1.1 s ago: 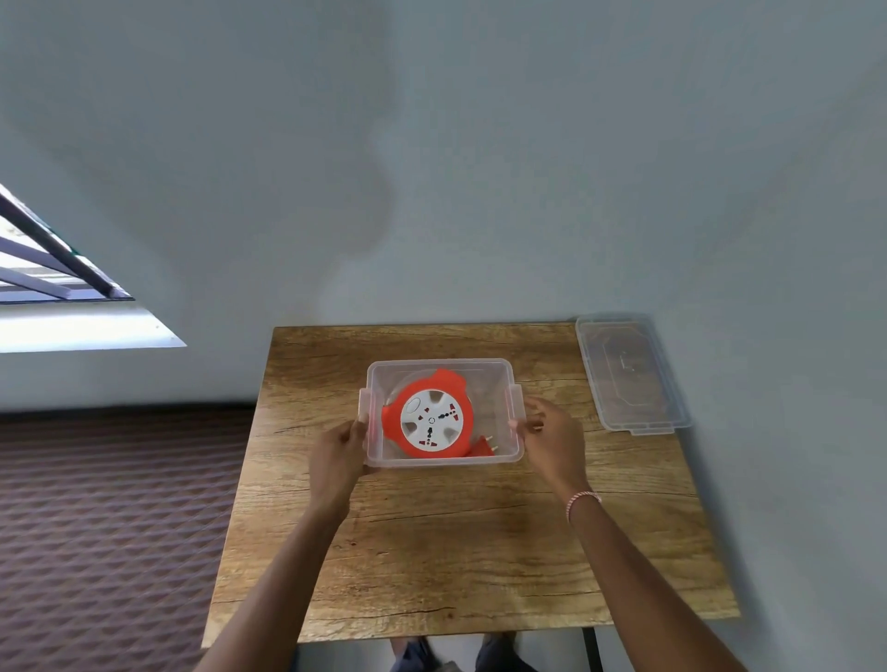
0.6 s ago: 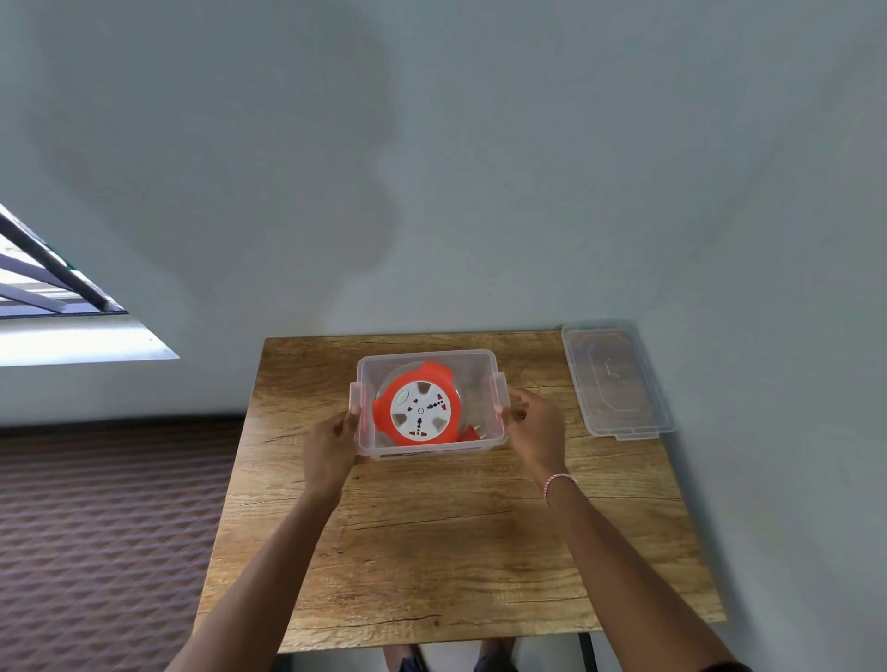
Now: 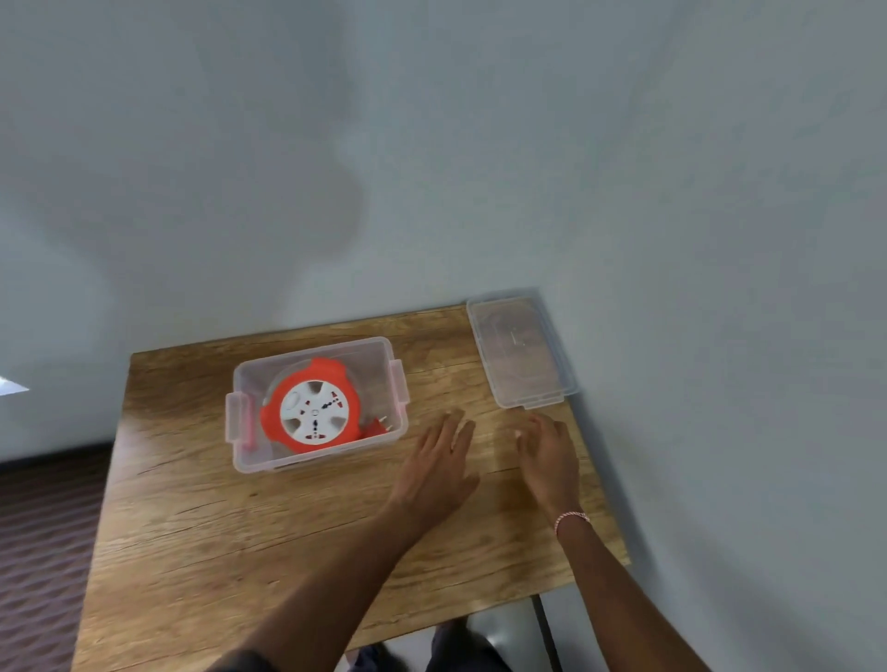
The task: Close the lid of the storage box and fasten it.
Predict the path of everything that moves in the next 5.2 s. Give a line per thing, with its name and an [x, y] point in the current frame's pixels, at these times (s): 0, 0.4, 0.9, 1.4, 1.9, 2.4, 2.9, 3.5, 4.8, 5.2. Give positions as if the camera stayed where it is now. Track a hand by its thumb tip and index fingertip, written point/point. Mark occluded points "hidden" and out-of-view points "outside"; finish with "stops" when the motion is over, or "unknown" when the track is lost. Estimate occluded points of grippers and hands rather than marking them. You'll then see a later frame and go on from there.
clear plastic lid: [520, 351] [520, 351] [525, 355] [447, 365] [302, 333] [315, 406] [322, 401] stops
left hand: [477, 469]/[469, 419] [477, 451]/[456, 397] [480, 421]/[460, 396] [358, 304]/[381, 306] [159, 362]/[202, 358] [218, 448]/[214, 389] [232, 437]/[217, 386] [230, 432]/[230, 401] [238, 421]/[237, 421] [238, 421]/[237, 430]
right hand: [523, 431]/[532, 420] [536, 401]/[536, 410] [537, 422]/[549, 412] [502, 407]/[514, 385] [422, 319]/[404, 305] [396, 391]/[405, 359] [393, 387]/[401, 370] [398, 385]/[402, 372] [395, 385]/[398, 372] [395, 384]/[391, 383]

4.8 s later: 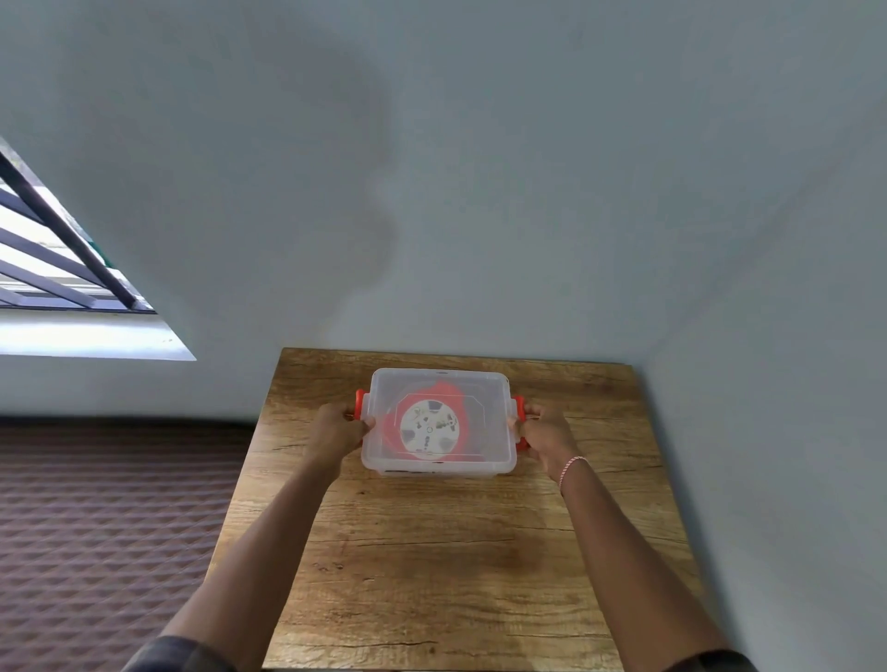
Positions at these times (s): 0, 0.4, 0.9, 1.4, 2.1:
clear plastic storage box with red latches: [439, 427] [439, 426] [439, 427] [438, 427] [449, 389]
clear plastic lid: [439, 420] [439, 420] [439, 420] [438, 420] [449, 381]
left hand: [371, 422]/[372, 422] [373, 422]/[373, 429] [364, 424]/[372, 441] [373, 423]/[358, 410] [433, 467]/[411, 407]
right hand: [509, 422]/[512, 411] [510, 420]/[505, 419] [515, 421]/[510, 426] [510, 429]/[521, 407] [473, 461]/[489, 414]

